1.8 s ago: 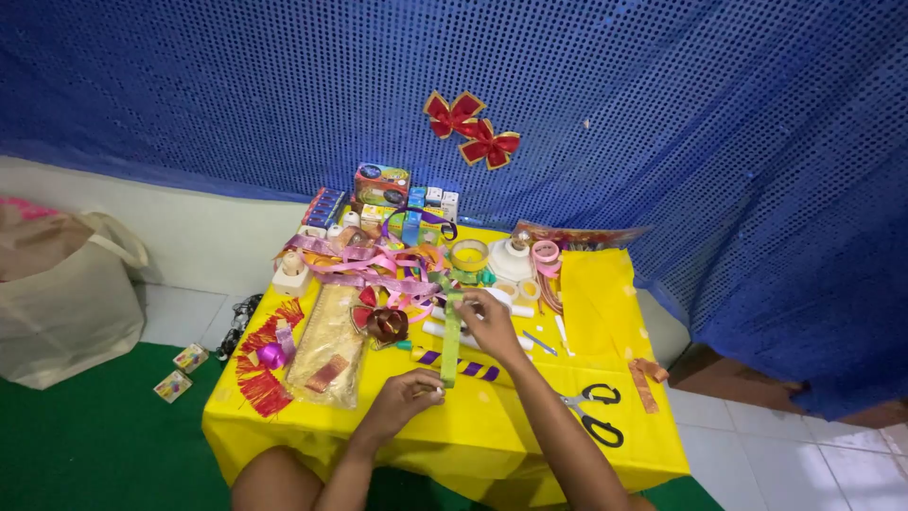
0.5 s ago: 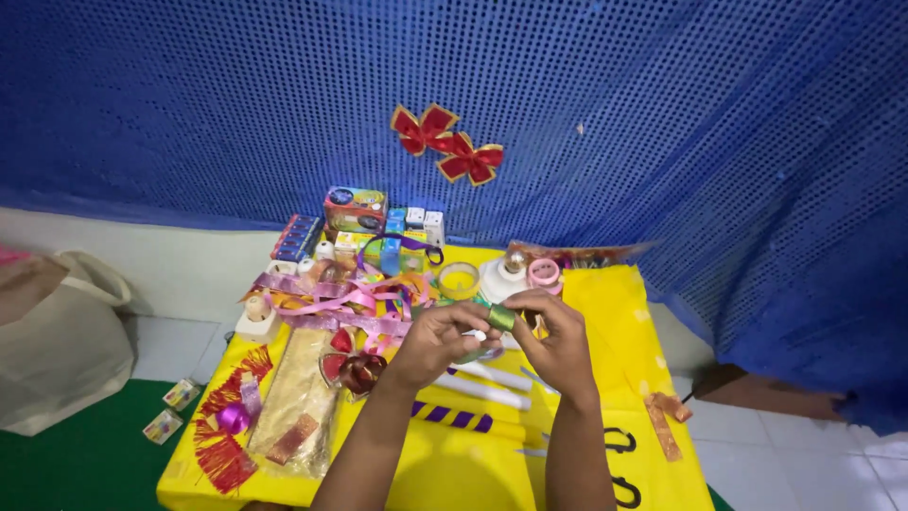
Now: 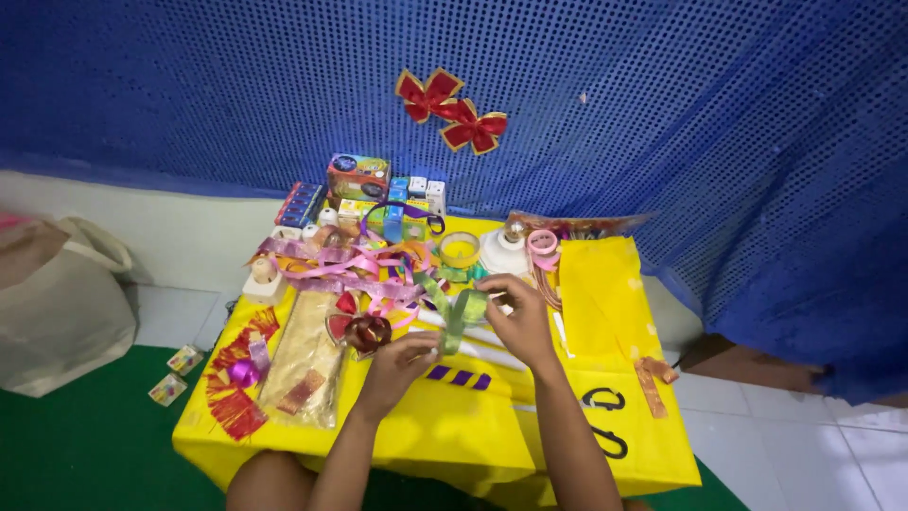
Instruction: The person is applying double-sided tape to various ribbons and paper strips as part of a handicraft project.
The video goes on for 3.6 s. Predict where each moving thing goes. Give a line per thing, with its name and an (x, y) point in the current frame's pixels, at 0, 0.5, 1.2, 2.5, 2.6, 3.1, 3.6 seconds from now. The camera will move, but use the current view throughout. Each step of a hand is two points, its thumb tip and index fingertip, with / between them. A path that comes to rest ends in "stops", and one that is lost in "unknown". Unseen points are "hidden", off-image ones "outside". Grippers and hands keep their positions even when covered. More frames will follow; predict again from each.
green ribbon: (458, 315) (412, 294) (403, 250) (408, 258) stops
orange glitter ribbon strip: (331, 238) (331, 238) (331, 238) (332, 233) (331, 227) (386, 206) (469, 352)
small piece of white double-sided tape: (433, 351) (422, 384) (417, 381) (410, 378) stops
left hand: (436, 357)/(438, 345) (423, 385)/(429, 378) (418, 382)/(427, 375) (413, 376)/(418, 370) (414, 376)/(419, 369) (412, 376)/(420, 369) (410, 377)/(416, 363)
right hand: (488, 303)/(479, 288) (435, 279)/(416, 263) (422, 244)/(413, 232) (356, 242)/(334, 241) (348, 240)/(335, 223) (390, 202)/(393, 196) (474, 343)/(464, 344)

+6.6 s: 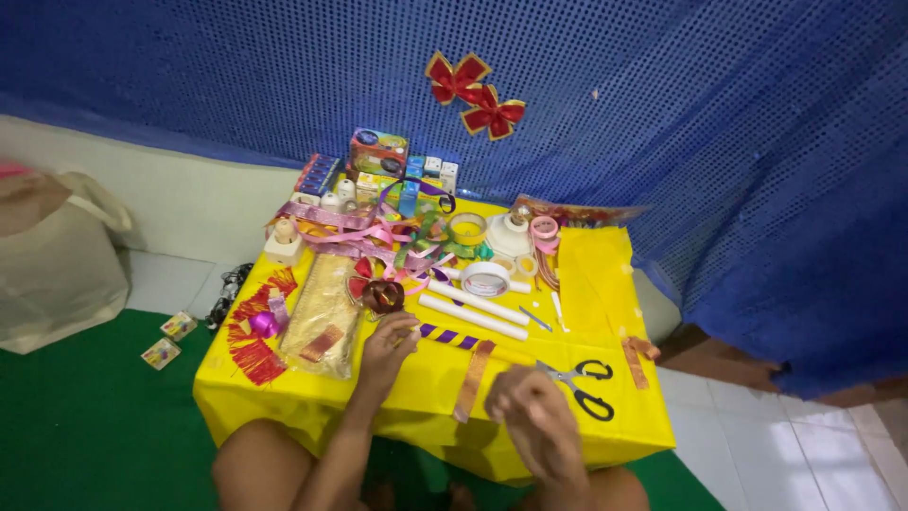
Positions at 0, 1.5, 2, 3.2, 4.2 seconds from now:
small piece of white double-sided tape: (414, 331) (477, 397) (480, 384) (508, 359) (532, 230)
left hand: (418, 332)/(420, 326) (474, 394)/(485, 391) (471, 385)/(475, 382) (502, 360)/(504, 362) (522, 229)/(522, 228)
right hand: (521, 404)/(515, 409) (479, 406)/(476, 393) (485, 394)/(480, 377) (512, 369)/(509, 357) (534, 237)/(542, 233)

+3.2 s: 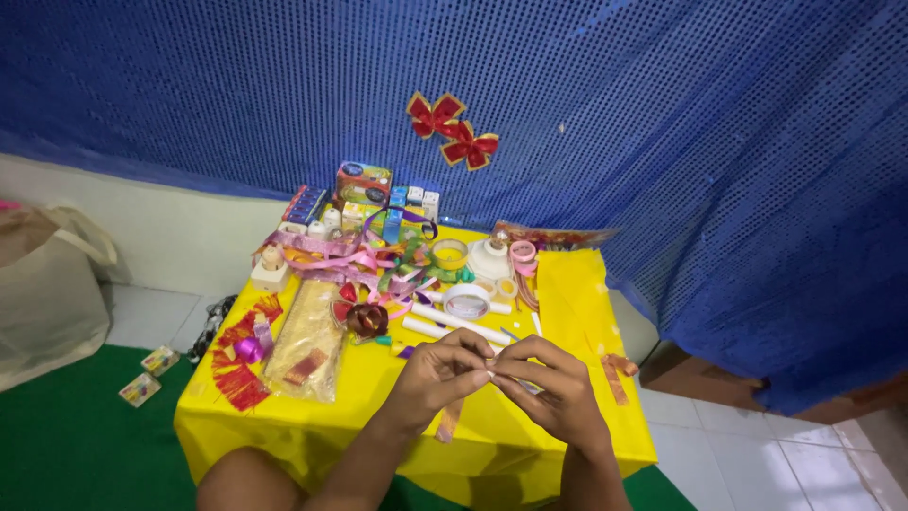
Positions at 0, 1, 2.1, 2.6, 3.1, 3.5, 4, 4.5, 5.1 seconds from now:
small piece of white double-sided tape: (490, 372) (510, 252) (503, 249) (501, 250) (501, 251) (500, 255) (502, 258) stops
left hand: (485, 374)/(487, 376) (499, 251)/(499, 250) (500, 248)/(504, 248) (498, 250)/(501, 251) (493, 247)/(495, 251) (494, 249)/(495, 253) stops
right hand: (493, 380)/(490, 368) (512, 259)/(520, 255) (502, 257)/(504, 247) (501, 255)/(504, 249) (521, 253)/(509, 257) (513, 259)/(505, 263) stops

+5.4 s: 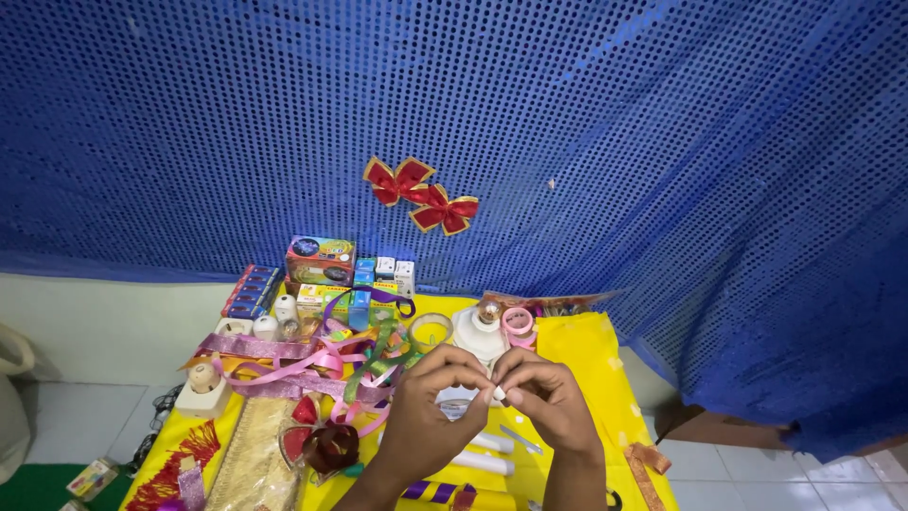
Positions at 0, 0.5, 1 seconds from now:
small piece of white double-sided tape: (498, 393) (516, 383) (608, 363)
left hand: (492, 390)/(493, 393) (489, 388)/(491, 386) (478, 487)/(491, 460)
right hand: (507, 392)/(499, 395) (525, 380)/(520, 387) (612, 362)/(600, 372)

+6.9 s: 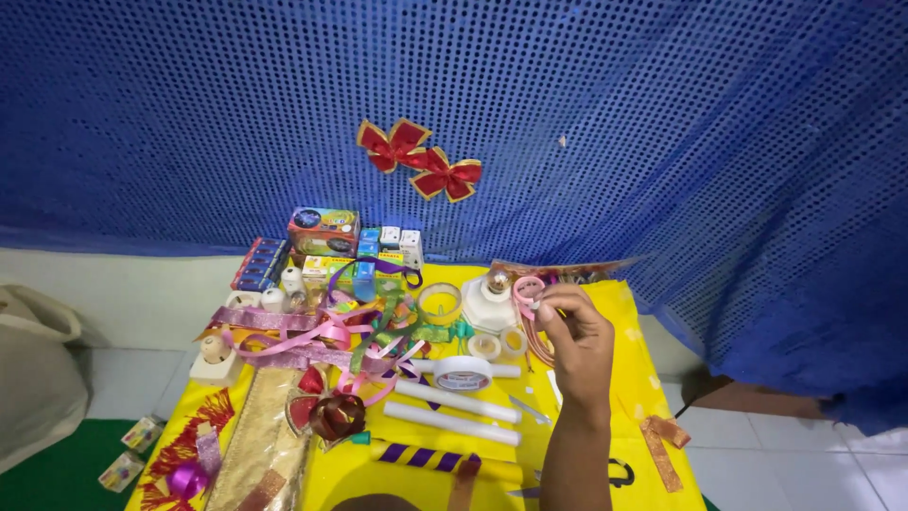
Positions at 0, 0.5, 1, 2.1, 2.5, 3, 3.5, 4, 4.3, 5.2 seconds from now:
small piece of white double-sided tape: (535, 305) (530, 306) (530, 296) (508, 301) (504, 314) (499, 321) (498, 320) (497, 336) (499, 342) (479, 347)
right hand: (542, 307)/(535, 312) (537, 308)/(530, 310) (534, 299)/(531, 301) (511, 303)/(508, 305) (509, 314)/(506, 318) (506, 321)/(503, 324) (511, 327)/(503, 321) (509, 335)/(507, 339) (510, 340)/(506, 341) (484, 347)/(488, 340)

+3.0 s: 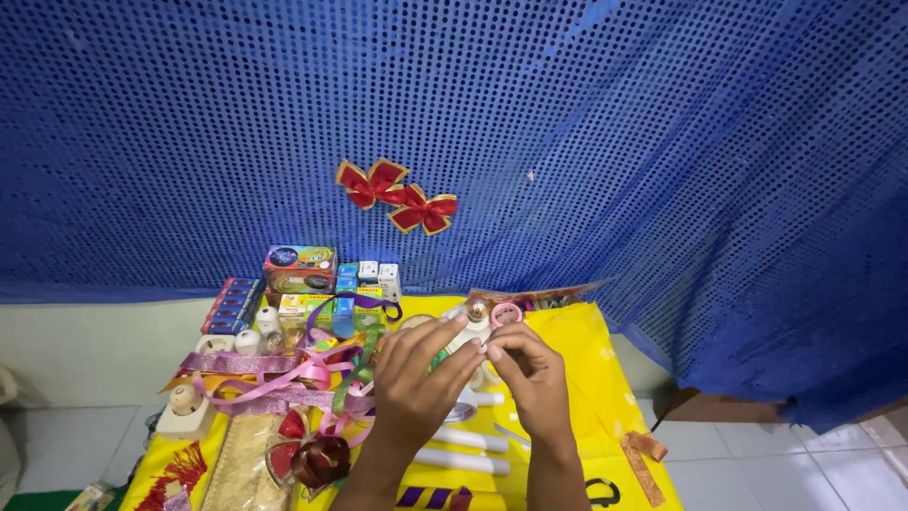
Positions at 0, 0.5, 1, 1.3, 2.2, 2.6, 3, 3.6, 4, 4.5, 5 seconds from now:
orange glitter ribbon strip: (458, 501) (458, 501) (458, 501) (458, 501) (458, 501) (458, 501) (458, 501) (458, 501) outside outside outside
small piece of white double-sided tape: (482, 348) (482, 347) (482, 363) (485, 369) (464, 376) (474, 414) (504, 488) (500, 497) stops
left hand: (484, 350)/(473, 344) (482, 352)/(475, 344) (483, 367)/(480, 353) (483, 370)/(483, 357) (450, 453)/(447, 429) (439, 500)/(439, 477) (439, 507)/(443, 494) outside/(456, 493) (454, 509)/(450, 507) (413, 490)/(409, 491) (390, 504)/(388, 502)
right hand: (488, 348)/(486, 351) (495, 353)/(486, 348) (493, 362)/(491, 365) (494, 367)/(489, 367) (468, 375)/(472, 368) (477, 425)/(486, 408) (508, 494)/(518, 475) (500, 507)/(509, 489) stops

